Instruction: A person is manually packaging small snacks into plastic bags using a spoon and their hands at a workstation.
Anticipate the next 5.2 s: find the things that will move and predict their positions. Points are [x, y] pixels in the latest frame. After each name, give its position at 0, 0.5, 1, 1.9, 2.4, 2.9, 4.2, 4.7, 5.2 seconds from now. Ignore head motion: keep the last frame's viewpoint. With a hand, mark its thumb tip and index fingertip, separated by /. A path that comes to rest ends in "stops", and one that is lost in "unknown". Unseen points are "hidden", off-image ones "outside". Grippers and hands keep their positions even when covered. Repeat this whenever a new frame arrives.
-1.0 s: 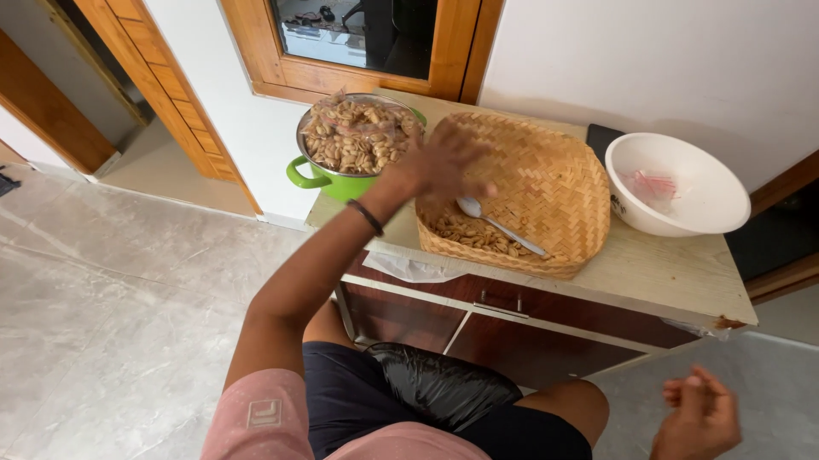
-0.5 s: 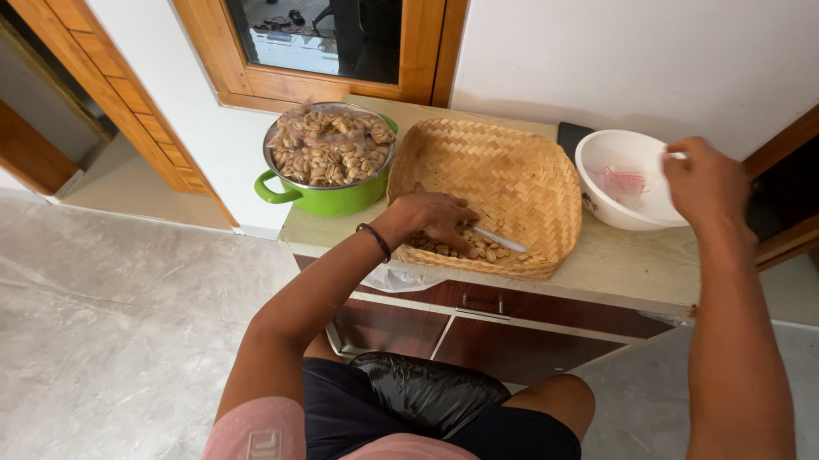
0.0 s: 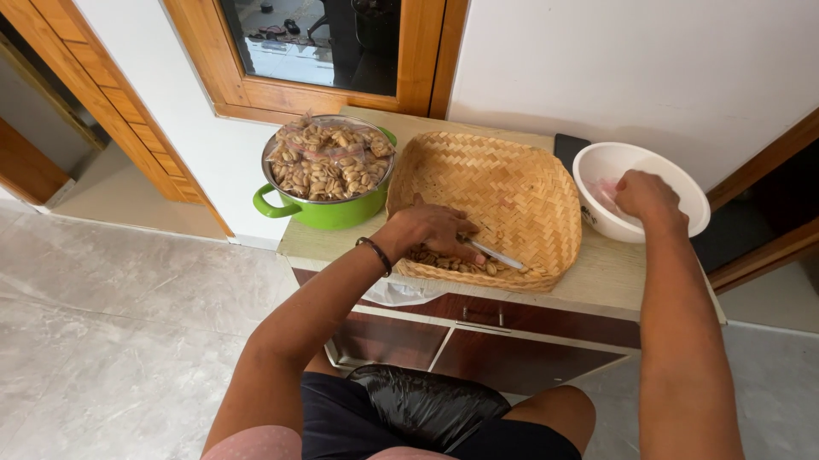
small clear plastic bag: [614, 192] [651, 163] [684, 152] [614, 183] [658, 171] [655, 178] [561, 168] [477, 218] [478, 228]
left hand: [487, 261]/[477, 228] [488, 256]/[477, 228] [487, 259]/[477, 228] [485, 261]/[478, 228] [488, 262]/[479, 228] [489, 262]/[479, 231] [562, 162]/[560, 167] [472, 212]/[474, 212] [470, 219]/[462, 226]
right hand: [614, 192]/[620, 188] [661, 163]/[659, 166] [708, 162]/[701, 147] [624, 175]/[617, 181] [673, 163]/[676, 173] [673, 173]/[676, 181] [605, 177]/[604, 159] [474, 225]/[475, 210] [487, 231]/[484, 213]

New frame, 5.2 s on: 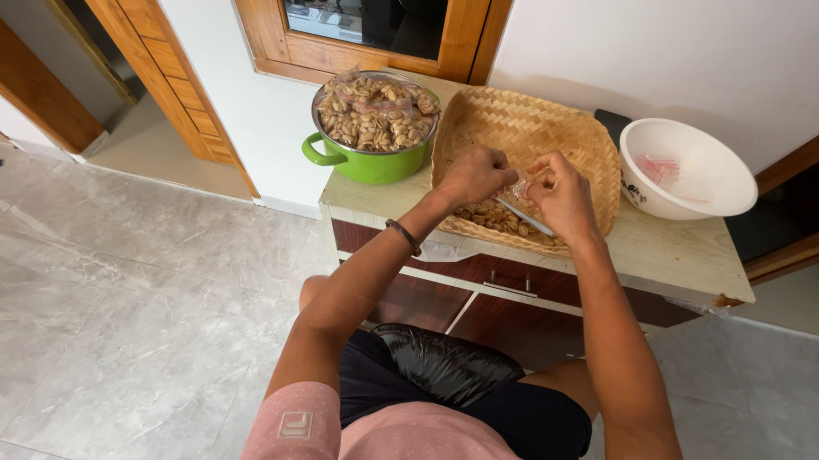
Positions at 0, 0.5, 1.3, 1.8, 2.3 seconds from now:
left hand: [514, 177]/[505, 184] [516, 168]/[504, 177] [510, 187]/[517, 171] [504, 172]/[507, 182] [536, 204]/[542, 161]
right hand: [529, 191]/[527, 172] [517, 192]/[514, 195] [540, 164]/[540, 171] [547, 175]/[553, 179] [532, 169]/[534, 192]

